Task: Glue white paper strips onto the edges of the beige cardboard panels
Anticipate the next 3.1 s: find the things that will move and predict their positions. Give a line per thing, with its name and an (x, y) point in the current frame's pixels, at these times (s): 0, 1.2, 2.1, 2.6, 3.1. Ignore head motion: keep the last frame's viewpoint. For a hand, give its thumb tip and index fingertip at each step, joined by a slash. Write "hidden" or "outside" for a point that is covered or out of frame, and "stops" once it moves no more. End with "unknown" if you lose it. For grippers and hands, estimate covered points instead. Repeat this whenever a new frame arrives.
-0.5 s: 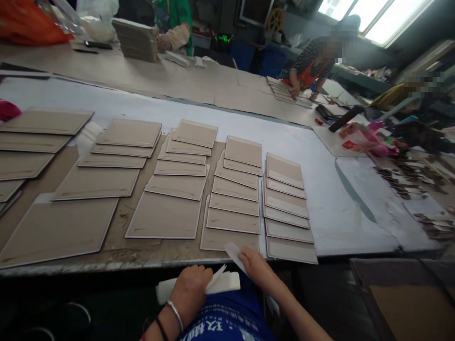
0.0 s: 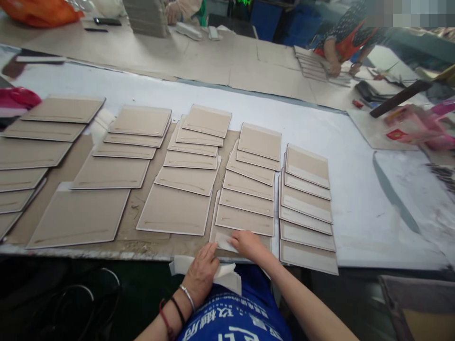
left hand: (213, 261)/(216, 265) (208, 262)/(213, 265) (203, 262)/(213, 262) stops
right hand: (230, 240)/(232, 245) (225, 238)/(228, 240) (262, 243)/(264, 242) (261, 244)/(263, 241) (245, 272)/(247, 247)

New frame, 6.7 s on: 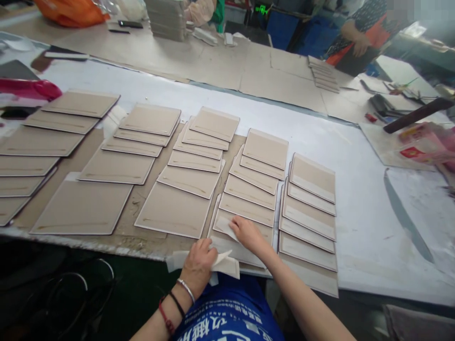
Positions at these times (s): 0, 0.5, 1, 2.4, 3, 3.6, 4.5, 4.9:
bundle of white paper strips: (206, 262) (206, 257) (207, 255) (207, 254) (207, 253) (210, 252) (209, 230) (207, 235)
white paper strip: (231, 228) (231, 226) (233, 226) (240, 228) (238, 228) (241, 229) (245, 231) (245, 231)
left hand: (208, 255)/(214, 259) (208, 248)/(215, 252) (208, 247)/(216, 250) (209, 245)/(215, 247) (208, 246)/(215, 249) (207, 247)/(216, 249) (215, 236)/(219, 237) (223, 245)/(222, 251)
right hand: (231, 224)/(231, 228) (229, 223)/(230, 224) (229, 222)/(230, 223) (264, 234)/(266, 235) (262, 236)/(265, 235) (270, 234)/(274, 232) (249, 252)/(246, 244) (219, 226)/(225, 237)

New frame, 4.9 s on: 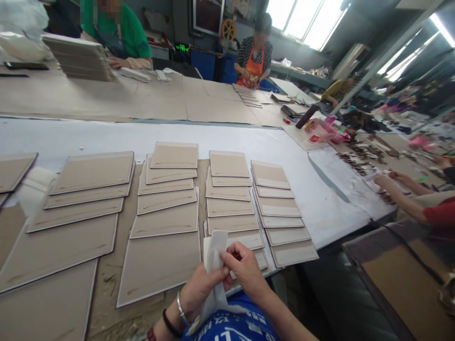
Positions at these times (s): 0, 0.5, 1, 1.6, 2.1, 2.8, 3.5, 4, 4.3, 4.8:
bundle of white paper strips: (213, 267) (206, 251) (229, 264) (215, 260) (214, 256) stops
white paper strip: (220, 251) (220, 238) (254, 225) (225, 221) (223, 219) (233, 216) (240, 218) (238, 217) stops
left hand: (231, 268)/(230, 273) (221, 245)/(222, 248) (230, 269)/(234, 275) (212, 252)/(218, 255) (212, 249)/(217, 252) (211, 246)/(216, 249) stops
right hand: (221, 252)/(228, 260) (224, 235)/(224, 240) (250, 205)/(253, 212) (221, 224)/(226, 229) (219, 224)/(223, 228) (249, 219)/(252, 223) stops

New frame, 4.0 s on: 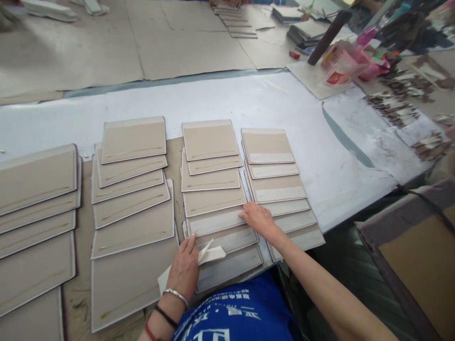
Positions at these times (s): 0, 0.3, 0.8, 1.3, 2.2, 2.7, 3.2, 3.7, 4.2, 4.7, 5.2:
bundle of white paper strips: (196, 262) (195, 263) (195, 264) (194, 263) (195, 262) (194, 260) (190, 252) (189, 257) (181, 257) (175, 267) (195, 259)
white paper strip: hidden hidden hidden hidden hidden hidden hidden (196, 236) (189, 247) (201, 272) (208, 217)
left hand: (190, 254)/(197, 256) (190, 255)/(197, 256) (189, 255)/(197, 255) (189, 255)/(197, 254) (189, 255)/(198, 255) (186, 256)/(197, 255) (193, 253)/(198, 250) (206, 248)/(211, 250) (204, 255)/(206, 243) (190, 253)/(191, 258) (194, 253)/(202, 251)
right hand: (241, 213)/(245, 214) (241, 214)/(245, 214) (241, 214)/(245, 215) (240, 215)/(244, 214) (242, 234)/(238, 218) (256, 226)/(247, 214) (246, 229)/(239, 221) (200, 234)/(206, 240) (190, 249)/(197, 252) (193, 254)/(205, 254) (206, 211)/(208, 215)

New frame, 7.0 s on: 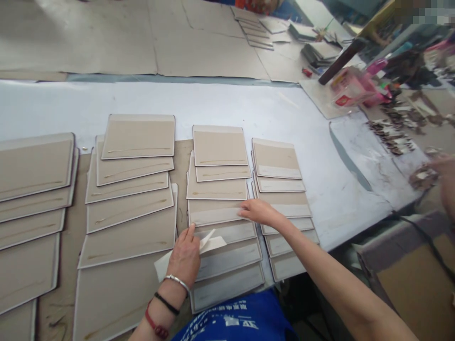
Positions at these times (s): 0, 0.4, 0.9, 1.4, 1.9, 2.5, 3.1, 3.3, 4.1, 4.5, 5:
bundle of white paper strips: (196, 252) (196, 251) (195, 252) (196, 250) (196, 251) (207, 259) (201, 248) (200, 240) (198, 233) (196, 222) (198, 221)
white paper strip: hidden hidden hidden hidden hidden (218, 251) (222, 233) (216, 227) (205, 192) stops
left hand: (190, 248)/(199, 246) (190, 246)/(197, 248) (190, 248)/(196, 250) (190, 247)/(196, 249) (190, 247)/(197, 247) (228, 267)/(222, 280) (222, 245)/(220, 246) (220, 237)/(216, 237) (191, 226)/(200, 226) (191, 216)/(200, 217) (193, 215)/(199, 214)
right hand: (238, 213)/(243, 217) (243, 210)/(248, 210) (243, 210)/(247, 210) (244, 210)/(250, 209) (235, 233)/(236, 217) (214, 258)/(218, 260) (222, 236)/(224, 248) (220, 228)/(221, 239) (205, 189)/(209, 195) (202, 186)/(206, 191) (202, 187)/(205, 190)

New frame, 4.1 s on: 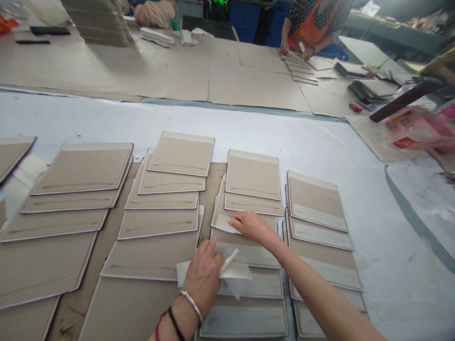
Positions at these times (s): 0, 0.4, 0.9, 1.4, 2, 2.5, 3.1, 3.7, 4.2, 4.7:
bundle of white paper strips: (217, 274) (217, 259) (218, 257) (218, 256) (218, 257) (220, 255) (219, 255) (219, 220) (219, 194) (215, 190)
white paper strip: (232, 225) (230, 222) (230, 223) (241, 225) (243, 225) (243, 225) (248, 226) stops
left hand: (212, 263)/(221, 264) (213, 250)/(221, 252) (215, 248)/(221, 247) stops
right hand: (232, 221)/(235, 228) (229, 216)/(232, 221) (228, 217)/(230, 220) (258, 229)/(263, 233) (265, 229)/(268, 231) (263, 230)/(268, 229) (285, 236)/(282, 232) (291, 225)/(281, 216) (283, 197)/(281, 198) (282, 198)/(282, 201)

